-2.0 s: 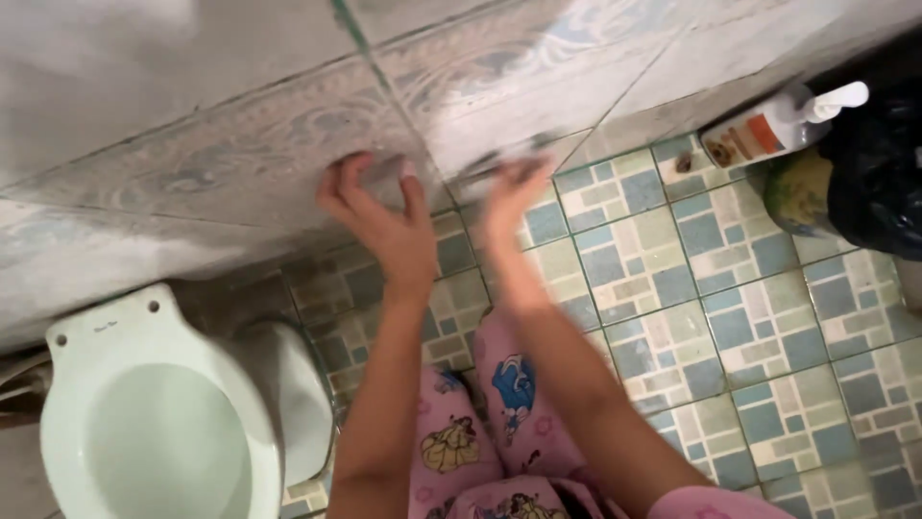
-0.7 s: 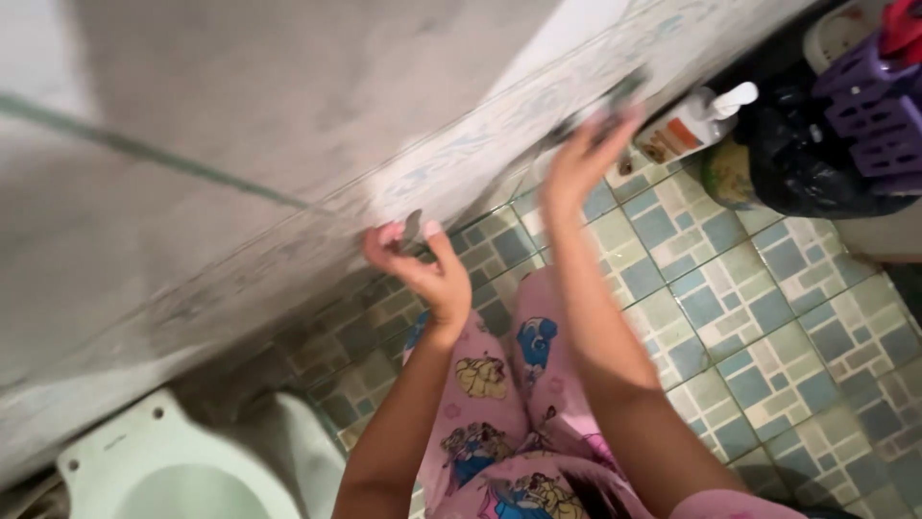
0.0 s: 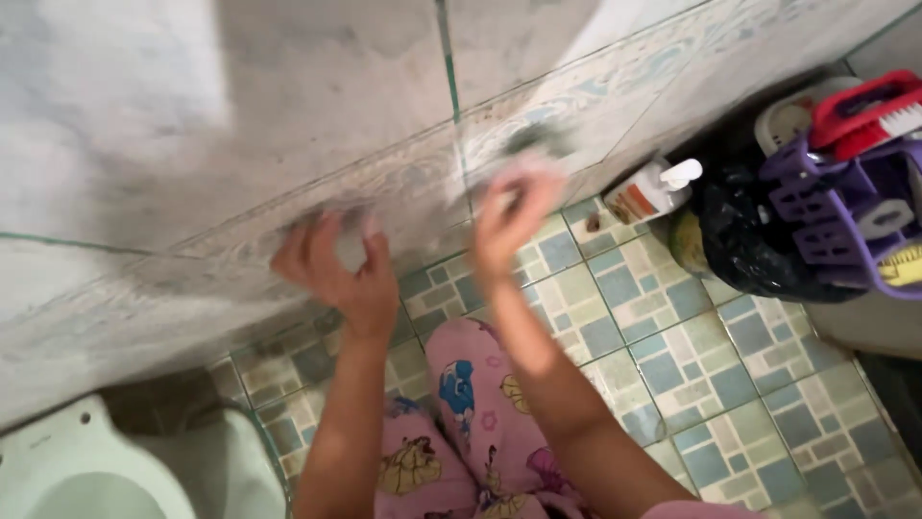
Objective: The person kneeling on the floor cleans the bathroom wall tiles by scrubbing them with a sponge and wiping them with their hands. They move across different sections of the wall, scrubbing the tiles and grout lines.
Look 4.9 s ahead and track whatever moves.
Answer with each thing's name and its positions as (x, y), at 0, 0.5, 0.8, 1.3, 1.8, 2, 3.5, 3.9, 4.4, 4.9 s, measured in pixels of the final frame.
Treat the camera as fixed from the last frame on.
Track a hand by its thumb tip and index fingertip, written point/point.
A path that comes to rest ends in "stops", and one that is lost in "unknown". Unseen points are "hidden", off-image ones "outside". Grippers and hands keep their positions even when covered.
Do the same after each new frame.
dark green scouring sponge: (524, 156) (468, 144) (623, 74) (505, 143) (500, 163) (653, 89) (577, 97) (488, 146) (476, 122) (426, 170)
left hand: (362, 218)/(325, 215) (363, 171)/(361, 165) (372, 194)/(358, 153) (371, 199)/(359, 160) (369, 204)/(356, 179) (370, 205)/(351, 174) (356, 189)/(339, 158) (364, 178)/(351, 147) (371, 184)/(358, 146) (373, 177)/(363, 142)
right hand: (508, 165)/(518, 158) (469, 166)/(475, 162) (588, 92)/(628, 73) (497, 158)/(508, 125) (503, 184)/(507, 163) (621, 122)/(638, 99) (547, 136)/(567, 119) (475, 175)/(478, 161) (462, 171)/(464, 156) (416, 205)/(415, 196)

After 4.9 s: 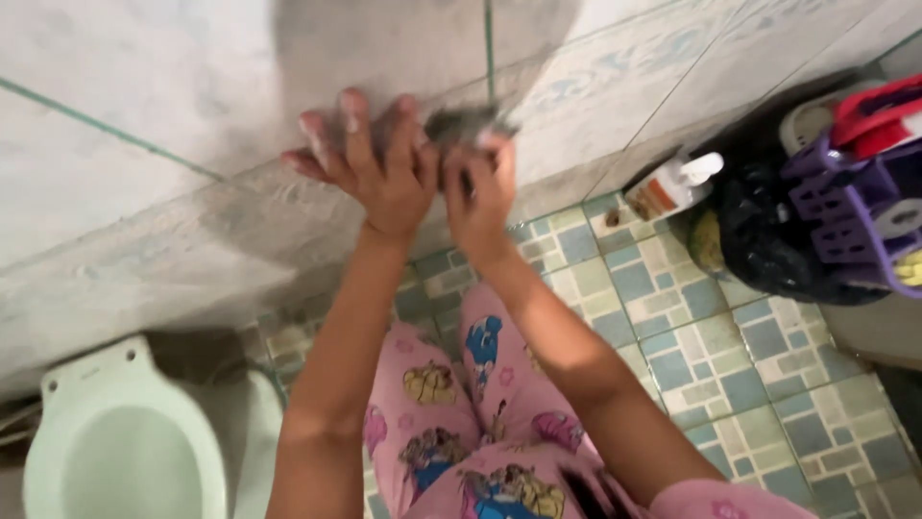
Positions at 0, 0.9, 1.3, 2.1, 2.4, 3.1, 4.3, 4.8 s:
dark green scouring sponge: (468, 130) (486, 159) (489, 167) (619, 120) (629, 52) (611, 109) (708, 46) (617, 107)
left hand: (422, 126)/(419, 91) (474, 86)/(479, 28) (485, 94)/(495, 36) (482, 100)/(486, 49) (480, 106)/(486, 55) (488, 90)/(511, 43) (390, 156)/(371, 118) (396, 144)/(377, 108)
right hand: (456, 163)/(456, 153) (479, 176)/(483, 170) (487, 182)/(489, 177) (632, 119)/(640, 112) (635, 70)/(649, 54) (567, 149)/(603, 112) (633, 103)/(671, 53) (569, 132)/(608, 93)

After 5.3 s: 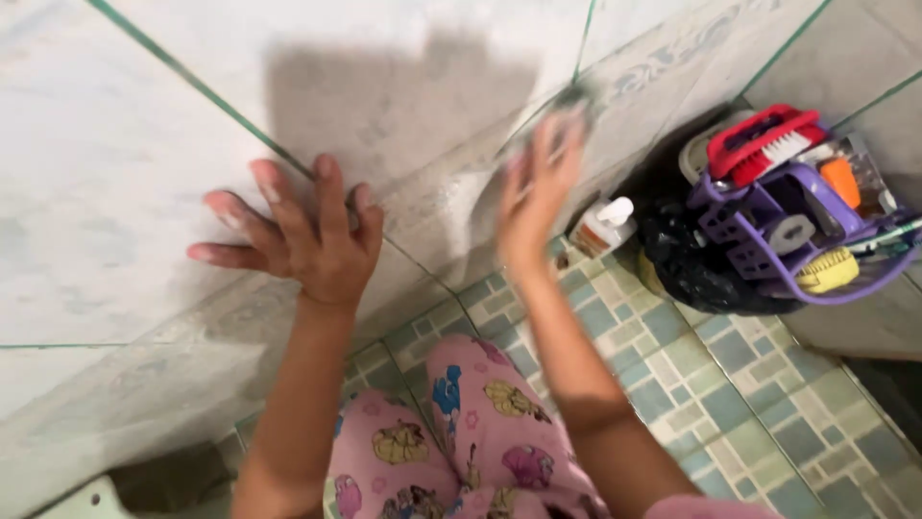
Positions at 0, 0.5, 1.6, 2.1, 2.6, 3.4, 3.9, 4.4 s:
dark green scouring sponge: (559, 112) (509, 105) (361, 179) (300, 264) (296, 221) (17, 170) (92, 190) (44, 194)
left hand: (356, 197)/(325, 153) (364, 171)/(370, 139) (378, 208)/(368, 169) (330, 276)/(308, 243) (327, 238)/(306, 191) (160, 196)/(19, 193) (215, 231)/(99, 219) (167, 187)/(60, 169)
right hand: (519, 154)/(550, 119) (493, 150)/(525, 123) (451, 172)/(436, 125) (350, 216)/(327, 167) (368, 195)/(356, 141) (265, 234)/(245, 183) (277, 234)/(243, 187) (270, 248)/(263, 198)

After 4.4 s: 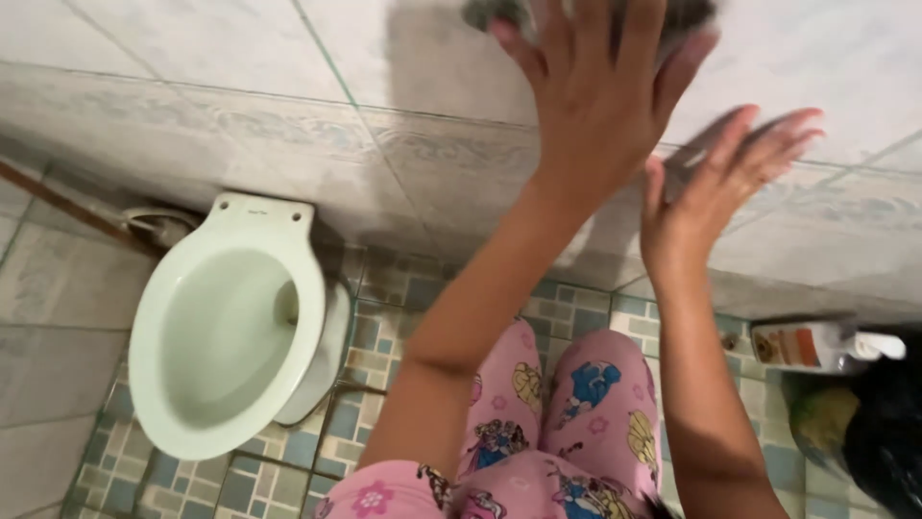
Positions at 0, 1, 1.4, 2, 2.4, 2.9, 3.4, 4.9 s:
dark green scouring sponge: (591, 17) (408, 150) (353, 223) (325, 169) (310, 148) (292, 143) (321, 140) outside
left hand: (670, 74)/(627, 8) (454, 182)/(399, 167) (342, 210)/(347, 210) (350, 183)/(331, 179) (339, 169)/(310, 161) (328, 164)/(271, 155) (382, 171)/(311, 147) outside
right hand: (651, 171)/(741, 136) (554, 199)/(617, 161) (563, 201)/(616, 165) (567, 188)/(583, 186) (612, 189)/(617, 196) (621, 191)/(629, 194) (591, 190)/(600, 196) (588, 67)/(623, 15)

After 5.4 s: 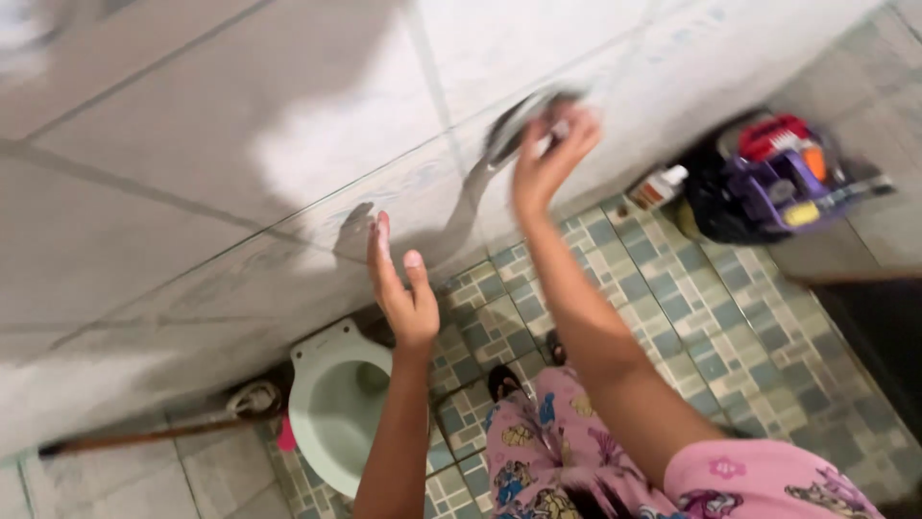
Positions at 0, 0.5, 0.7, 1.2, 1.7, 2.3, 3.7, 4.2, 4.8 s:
dark green scouring sponge: (530, 123) (639, 110) (719, 80) (826, 14) outside (790, 81) (846, 43) (902, 24) (814, 64)
left hand: (415, 255)/(387, 222) (677, 166)/(646, 132) (766, 138)/(729, 106) (879, 77)/(851, 42) (892, 81)/(878, 35) (752, 82)/(753, 57) (760, 94)/(756, 71) (769, 99)/(760, 73) (770, 101)/(770, 68)
right hand: (531, 128)/(551, 118) (605, 143)/(629, 112) (683, 119)/(712, 83) (791, 47)/(819, 21) (875, 47)/outside (759, 90)/(798, 58) (830, 52)/(870, 31) (874, 34)/(917, 12) (799, 78)/(847, 49)

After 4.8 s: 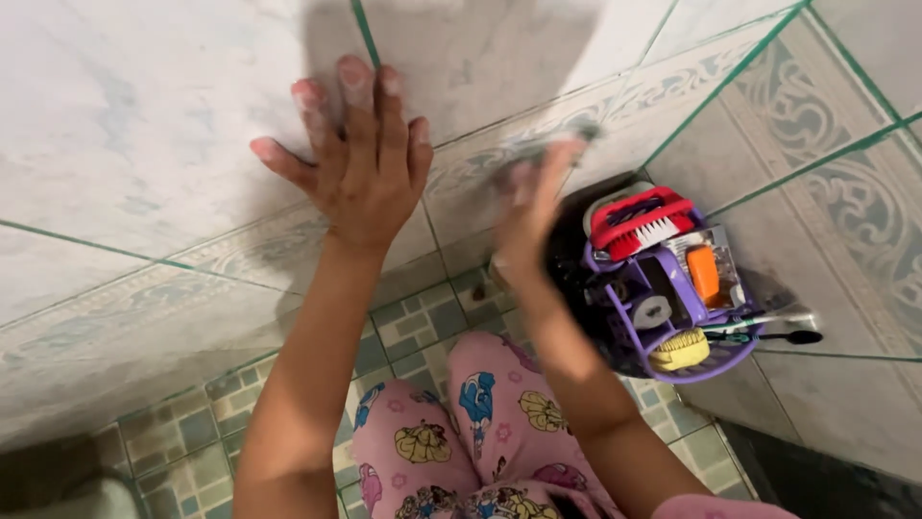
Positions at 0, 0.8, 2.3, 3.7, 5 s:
dark green scouring sponge: (550, 148) (507, 127) (430, 158) (509, 205) (290, 87)
left hand: (406, 126)/(385, 65) (390, 114)/(368, 61) (352, 125)/(360, 75) (376, 173)/(368, 150) (352, 148)/(310, 109)
right hand: (536, 161)/(582, 140) (475, 153)/(507, 121) (441, 171)/(479, 132) (500, 206)/(508, 195) (388, 198)/(385, 159)

